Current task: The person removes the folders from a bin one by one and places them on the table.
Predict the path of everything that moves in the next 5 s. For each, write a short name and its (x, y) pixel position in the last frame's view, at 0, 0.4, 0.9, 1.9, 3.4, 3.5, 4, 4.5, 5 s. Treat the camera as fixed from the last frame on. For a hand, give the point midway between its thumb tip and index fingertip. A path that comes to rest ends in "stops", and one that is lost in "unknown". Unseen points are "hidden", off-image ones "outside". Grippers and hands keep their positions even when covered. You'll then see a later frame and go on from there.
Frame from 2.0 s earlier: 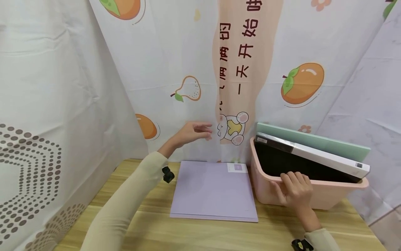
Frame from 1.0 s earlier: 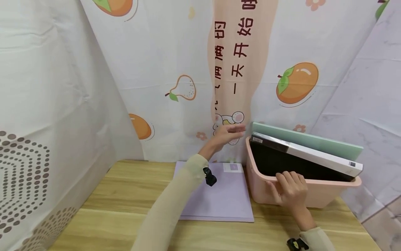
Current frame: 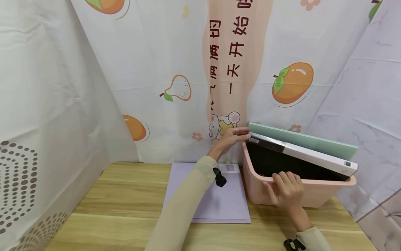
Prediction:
left hand: (250, 133) (252, 134) (252, 135) (250, 138) (252, 138) (252, 139) (254, 140) stops

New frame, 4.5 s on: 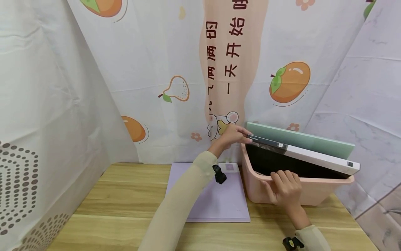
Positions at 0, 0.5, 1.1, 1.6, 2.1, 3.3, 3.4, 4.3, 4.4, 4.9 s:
black folder with white spine label: (294, 161) (295, 161) (296, 161) (297, 162) (296, 162) (298, 161) (298, 160) (303, 149) (303, 148) (298, 145)
left hand: (253, 139) (254, 139) (255, 138) (254, 138) (254, 138) (255, 135) (255, 134) (247, 118) (246, 117) (234, 113)

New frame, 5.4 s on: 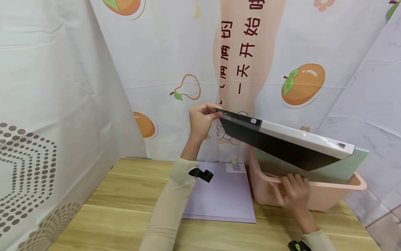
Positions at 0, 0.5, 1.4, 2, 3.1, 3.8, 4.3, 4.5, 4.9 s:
black folder with white spine label: (280, 141) (257, 140) (243, 144) (214, 142) (198, 170) (205, 172) (208, 177) (209, 181) (209, 185)
left hand: (221, 110) (198, 114) (177, 116) (152, 123) (154, 135) (162, 139) (167, 144) (170, 146) (173, 150)

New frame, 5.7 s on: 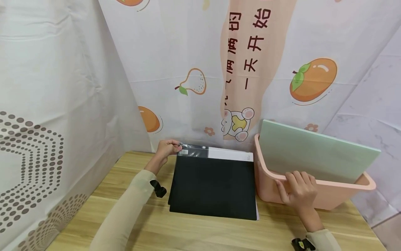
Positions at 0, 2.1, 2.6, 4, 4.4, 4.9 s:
left hand: (180, 146) (185, 150) (185, 151) (184, 154) stops

